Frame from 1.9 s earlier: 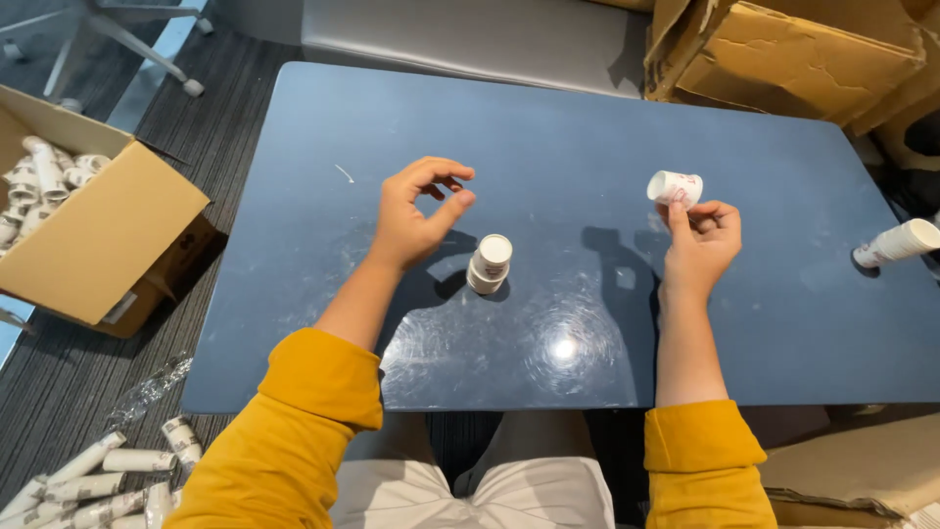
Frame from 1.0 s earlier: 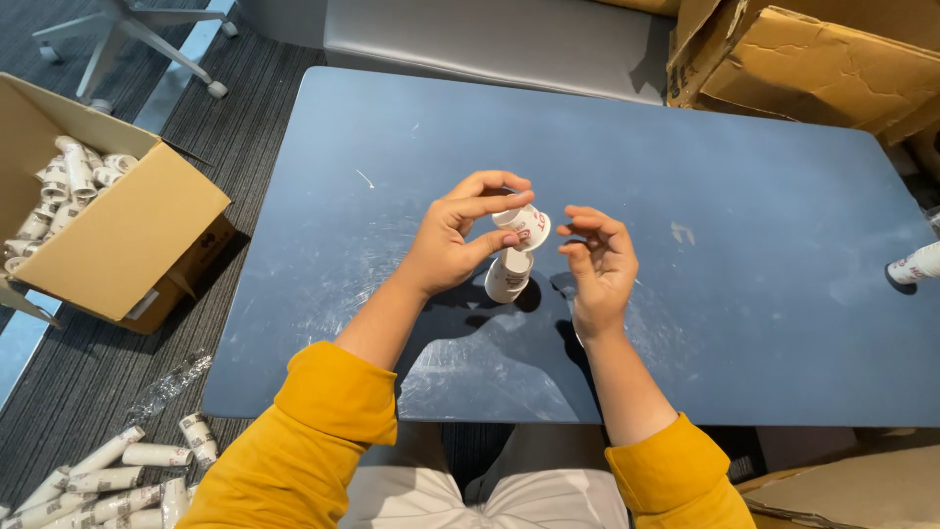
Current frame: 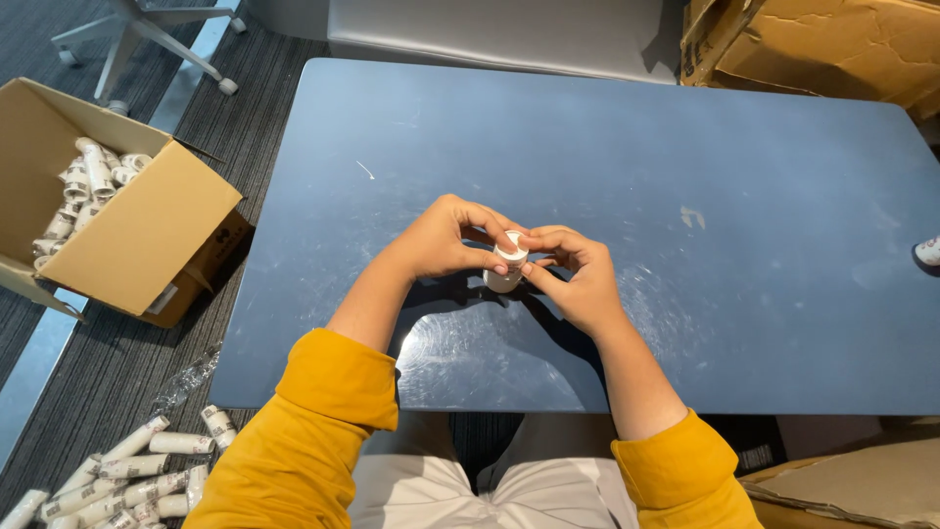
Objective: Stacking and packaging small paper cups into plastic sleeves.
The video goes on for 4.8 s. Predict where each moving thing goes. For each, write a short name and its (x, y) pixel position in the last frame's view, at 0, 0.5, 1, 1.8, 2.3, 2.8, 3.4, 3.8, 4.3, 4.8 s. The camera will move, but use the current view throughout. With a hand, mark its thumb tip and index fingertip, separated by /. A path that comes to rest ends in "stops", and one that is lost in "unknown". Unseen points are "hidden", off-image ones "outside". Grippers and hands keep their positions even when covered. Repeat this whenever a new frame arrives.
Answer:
small white paper cup with red print: (510, 251) (510, 289) stops
left hand: (506, 272)/(514, 249) (464, 179)/(473, 178) (457, 187)/(453, 184) (453, 191)/(449, 195) (445, 189)/(440, 192) (458, 202)/(479, 193) (496, 299)/(513, 268) (894, 521)/(899, 455) outside outside/(886, 521)
right hand: (524, 267)/(523, 246) (551, 234)/(549, 214) (544, 239)/(551, 245) (584, 399)/(609, 365) (674, 310)/(672, 288) (613, 454)/(640, 405) outside outside outside outside

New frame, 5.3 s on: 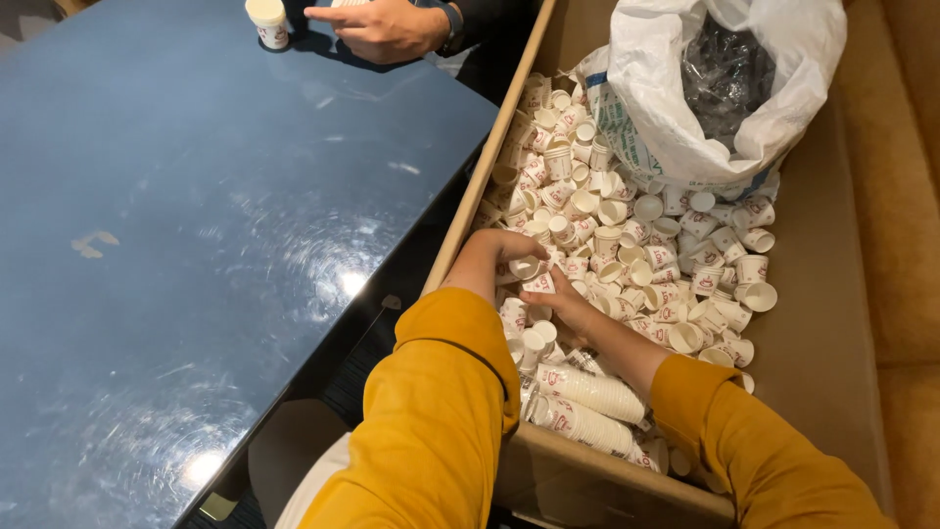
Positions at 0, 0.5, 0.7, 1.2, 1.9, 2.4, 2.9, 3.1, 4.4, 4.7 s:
bunch of white paper cups: (532, 294) (541, 294) (547, 287) (549, 297) (592, 241) (224, 221) (59, 264) (64, 271) (115, 293) (124, 291)
left hand: (548, 254)/(539, 267) (555, 261)/(544, 273) (567, 240)/(539, 251) (561, 276)/(552, 281) (619, 227)/(609, 207) (185, 203)/(212, 163) (19, 272)/(45, 239) (31, 272)/(40, 252) (49, 281)/outside (42, 287)/outside
right hand: (524, 294)/(535, 262) (545, 276)/(548, 265) (554, 264)/(528, 280) (546, 286)/(545, 273) (604, 242)/(614, 208) (202, 220)/(206, 158) (71, 318)/(56, 249) (67, 331)/(43, 265) (140, 267)/(142, 249) (159, 253)/(167, 219)

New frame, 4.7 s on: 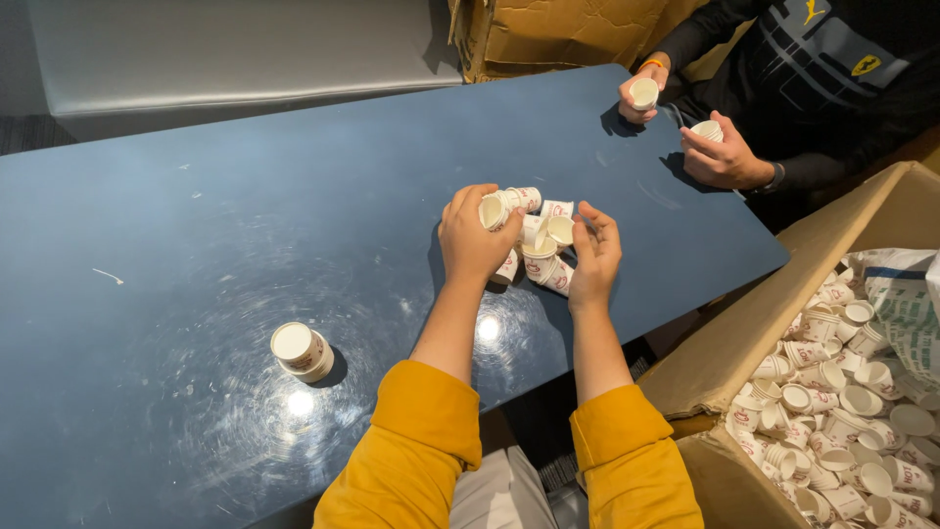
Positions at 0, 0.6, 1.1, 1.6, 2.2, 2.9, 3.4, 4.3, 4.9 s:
small white paper cup with red print: hidden (485, 248) (485, 248) (474, 240) (454, 255) (441, 259) (452, 271) (349, 278) (326, 284)
left hand: (519, 211)/(496, 192) (476, 181)/(475, 183) (474, 202)/(470, 185) (479, 249)/(456, 213) (445, 259)/(443, 235) (419, 259)/(443, 238) (429, 272)/(441, 268) (271, 282)/(275, 258) (299, 307)/(290, 278)
right hand: (575, 225)/(579, 207) (633, 226)/(612, 218) (626, 225)/(610, 218) (636, 230)/(617, 223) (647, 234)/(625, 226) (554, 273)/(569, 266) (457, 285)/(466, 251) (361, 291)/(363, 245) (348, 302)/(355, 252)

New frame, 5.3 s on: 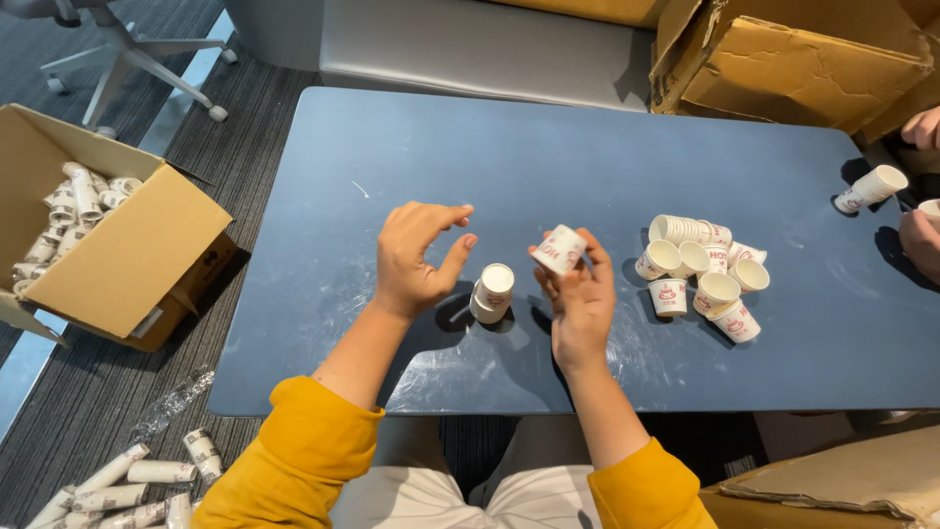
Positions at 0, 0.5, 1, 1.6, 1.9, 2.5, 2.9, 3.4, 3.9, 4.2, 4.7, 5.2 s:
small white paper cup with red print: (558, 250) (508, 274) (505, 268) (499, 272) (499, 276) (496, 279) stops
small white paper cup with red print: (667, 297) (667, 297) (667, 297) (667, 297) (667, 297) (667, 297) (667, 297) (660, 298) (640, 287) (555, 243) (526, 234) (517, 249)
left hand: (477, 241)/(473, 216) (489, 255)/(489, 235) (490, 260)/(493, 245) (485, 265)/(489, 254) (483, 269)/(488, 257) (486, 273)/(488, 263) (479, 275)/(479, 264) (452, 244)/(465, 241) (459, 244)/(456, 239) (477, 249)/(468, 229) (501, 267)/(500, 227) (486, 246)/(482, 221)
right hand: (557, 276)/(572, 235) (503, 301)/(528, 260) (508, 289)/(524, 246) (501, 295)/(512, 254) (498, 298)/(511, 264) (497, 300)/(506, 274) (495, 304)/(501, 276) (652, 306)/(685, 290) (635, 302)/(663, 283) (563, 262)/(571, 228) (534, 249)/(547, 220) (521, 263)/(532, 226)

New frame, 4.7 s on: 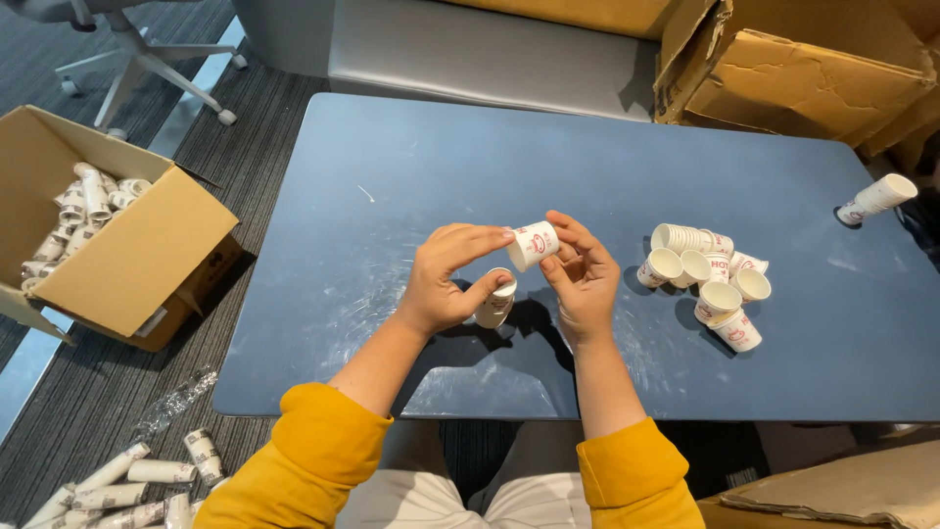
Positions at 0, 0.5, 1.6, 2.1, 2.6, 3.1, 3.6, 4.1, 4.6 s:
small white paper cup with red print: (533, 244) (523, 258) (507, 286) stops
small white paper cup with red print: (660, 267) (660, 267) (660, 267) (674, 271) (633, 279) (611, 267) (598, 264) (626, 276) (550, 264)
small white paper cup with red print: (692, 267) (692, 267) (692, 267) (692, 267) (692, 267) (660, 273) (620, 294) (651, 288) (651, 288)
left hand: (510, 276)/(509, 237) (494, 255)/(491, 230) (499, 275)/(490, 275) (478, 262)/(472, 270) (641, 317)/(630, 263) (614, 278)/(612, 251) (593, 263)/(599, 251) (628, 295)/(615, 261) (538, 293)/(573, 250)
right hand: (541, 259)/(555, 230) (529, 272)/(539, 236) (514, 303)/(516, 277) (658, 289)/(666, 269) (646, 293)/(647, 286) (680, 278)/(676, 274) (635, 305)/(622, 279) (636, 297)/(675, 262) (561, 295)/(582, 258)

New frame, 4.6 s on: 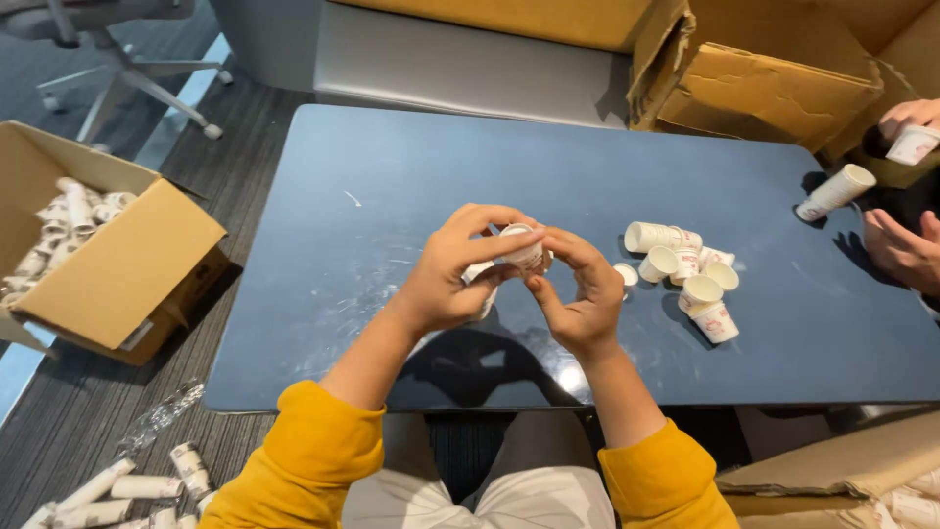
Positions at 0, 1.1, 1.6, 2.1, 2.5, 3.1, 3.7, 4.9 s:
small white paper cup with red print: (520, 247) (481, 265) (478, 273) (478, 273) (478, 273) hidden hidden hidden
small white paper cup with red print: (624, 276) (624, 276) (624, 276) (608, 287) (543, 246) (485, 247) (478, 270) (473, 272)
small white paper cup with red print: (658, 263) (658, 263) (658, 263) (658, 263) (658, 263) (658, 263) (658, 263) (614, 276)
left hand: (509, 274)/(539, 231) (468, 265)/(481, 251) (452, 261)/(469, 231) (431, 234)/(430, 224) (498, 275)/(506, 252) (464, 260)/(472, 226) (450, 281)/(471, 249) (610, 292)/(620, 260)
right hand: (531, 276)/(549, 241) (493, 281)/(497, 254) (513, 288)/(523, 254) (597, 291)/(608, 264) (536, 261)/(557, 238) (501, 253)/(501, 233) (489, 281)/(490, 265) (631, 284)/(636, 276)

